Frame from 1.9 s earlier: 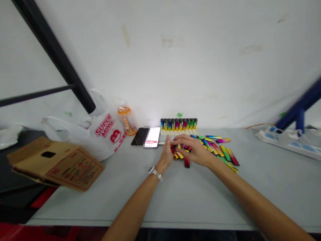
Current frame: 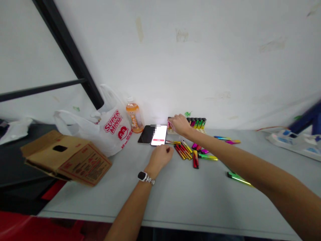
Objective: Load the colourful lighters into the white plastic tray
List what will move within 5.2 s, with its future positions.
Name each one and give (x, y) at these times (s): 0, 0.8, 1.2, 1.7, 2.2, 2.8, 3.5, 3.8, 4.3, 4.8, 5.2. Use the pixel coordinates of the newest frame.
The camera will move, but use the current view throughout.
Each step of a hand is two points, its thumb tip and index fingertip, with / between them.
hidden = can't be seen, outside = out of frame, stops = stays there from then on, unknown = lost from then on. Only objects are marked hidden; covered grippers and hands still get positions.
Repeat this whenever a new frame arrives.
silver and gold lighter: (173, 143) (174, 137) (189, 133) (193, 136) (191, 141) (189, 142) (188, 142) (188, 142) (190, 146) (183, 134) (171, 124)
left hand: (171, 148)/(171, 156) (170, 147)/(169, 154) (185, 136)/(182, 134) (192, 132)/(191, 135) (193, 137)/(188, 147) (191, 138)/(188, 147) (192, 139)/(188, 148) (191, 140)/(188, 148) (185, 136)/(187, 151) unknown
right hand: (171, 124)/(170, 124) (176, 140)/(176, 137) (188, 135)/(189, 134) (197, 138)/(196, 140) (197, 139)/(197, 146) (196, 141)/(196, 148) (196, 141)/(196, 149) (196, 141)/(196, 149) (192, 148)/(187, 141) (184, 131)/(186, 130) (171, 123)/(171, 122)

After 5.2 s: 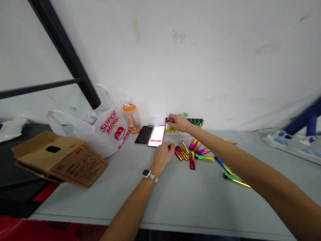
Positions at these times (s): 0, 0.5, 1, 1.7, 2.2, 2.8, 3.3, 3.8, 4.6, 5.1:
silver and gold lighter: (184, 147) (184, 147) (184, 147) (185, 146) (188, 135) (179, 138) (181, 142) (182, 143) (182, 143) (187, 145)
left hand: (174, 144)/(173, 151) (174, 146)/(172, 153) (174, 147)/(172, 152) (174, 142)/(173, 147) (189, 132)/(186, 132) (187, 136)/(185, 137) (189, 140)/(186, 149) (189, 140)/(185, 150) (188, 142)/(185, 150) (188, 139)/(186, 152)
right hand: (169, 123)/(169, 122) (166, 123)/(166, 123) (170, 127)/(168, 122) (184, 145)/(189, 145) (189, 133)/(188, 135) (195, 142)/(193, 146) (192, 144)/(191, 149) (192, 145)/(190, 150) (192, 145)/(191, 150) (191, 147)/(188, 141)

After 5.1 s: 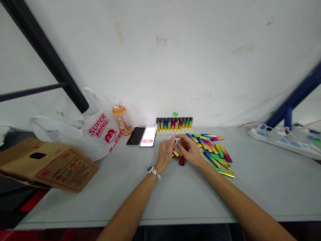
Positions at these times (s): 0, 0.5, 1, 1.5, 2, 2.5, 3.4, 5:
silver and gold lighter: (175, 143) (169, 147) (158, 126) (158, 127) (159, 126) (161, 124) stops
red and gold lighter: (176, 153) (176, 153) (176, 153) (176, 153) (176, 153) (172, 150) (170, 136) (170, 143)
left hand: (174, 137)/(173, 149) (160, 133)/(170, 147) (159, 143)/(160, 152) (161, 144)/(161, 153) (160, 144)/(160, 152) (162, 143)/(162, 151) (174, 132)/(174, 134) (167, 133)/(173, 148)
right hand: (177, 145)/(175, 139) (170, 150)/(169, 147) (157, 125)/(158, 124) (155, 126)/(156, 124) (160, 130)/(158, 124) (170, 148)/(174, 148) (179, 137)/(177, 139) (177, 140)/(178, 147)

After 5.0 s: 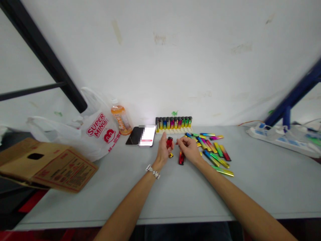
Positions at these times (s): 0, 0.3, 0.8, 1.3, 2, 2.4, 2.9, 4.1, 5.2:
red and gold lighter: (170, 143) (170, 142) (170, 143) (168, 139) (159, 125) stops
red and gold lighter: (171, 155) (171, 155) (171, 155) (171, 155) (171, 155) (171, 155) (169, 149) (167, 138) (167, 143)
right hand: (177, 140)/(178, 146) (177, 140)/(177, 146) (175, 142)/(174, 137) (170, 135)/(171, 133) (159, 124)/(158, 124) (162, 127)/(159, 121) (166, 148)/(171, 147) (179, 138)/(178, 142) (175, 142)/(176, 146)

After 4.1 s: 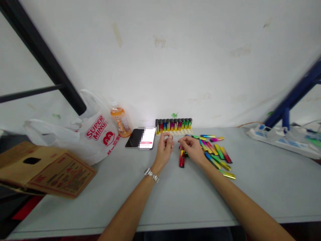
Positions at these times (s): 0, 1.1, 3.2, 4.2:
red and gold lighter: (168, 140) (168, 145) (160, 128) (166, 126)
left hand: (172, 136)/(172, 138) (165, 135)/(171, 150) unknown
right hand: (180, 140)/(179, 144) (176, 145)/(176, 149) (160, 127)/(158, 125) (183, 136)/(181, 137)

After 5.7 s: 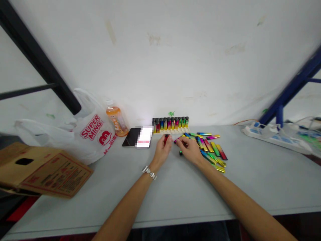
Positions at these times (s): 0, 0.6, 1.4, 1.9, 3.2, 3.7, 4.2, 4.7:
red and gold lighter: (167, 139) (169, 145) (168, 144) (168, 145) (161, 125) stops
left hand: (170, 136)/(171, 143) (168, 137)/(169, 150) (165, 135)/(169, 150) (167, 138)/(169, 150) (164, 145)/(168, 148) stops
right hand: (177, 141)/(178, 147) (177, 142)/(178, 148) (176, 143)/(177, 149) (176, 143)/(178, 149) (161, 124)/(161, 123) (162, 124)/(161, 124) (166, 129)/(161, 122) (180, 142)/(177, 140)

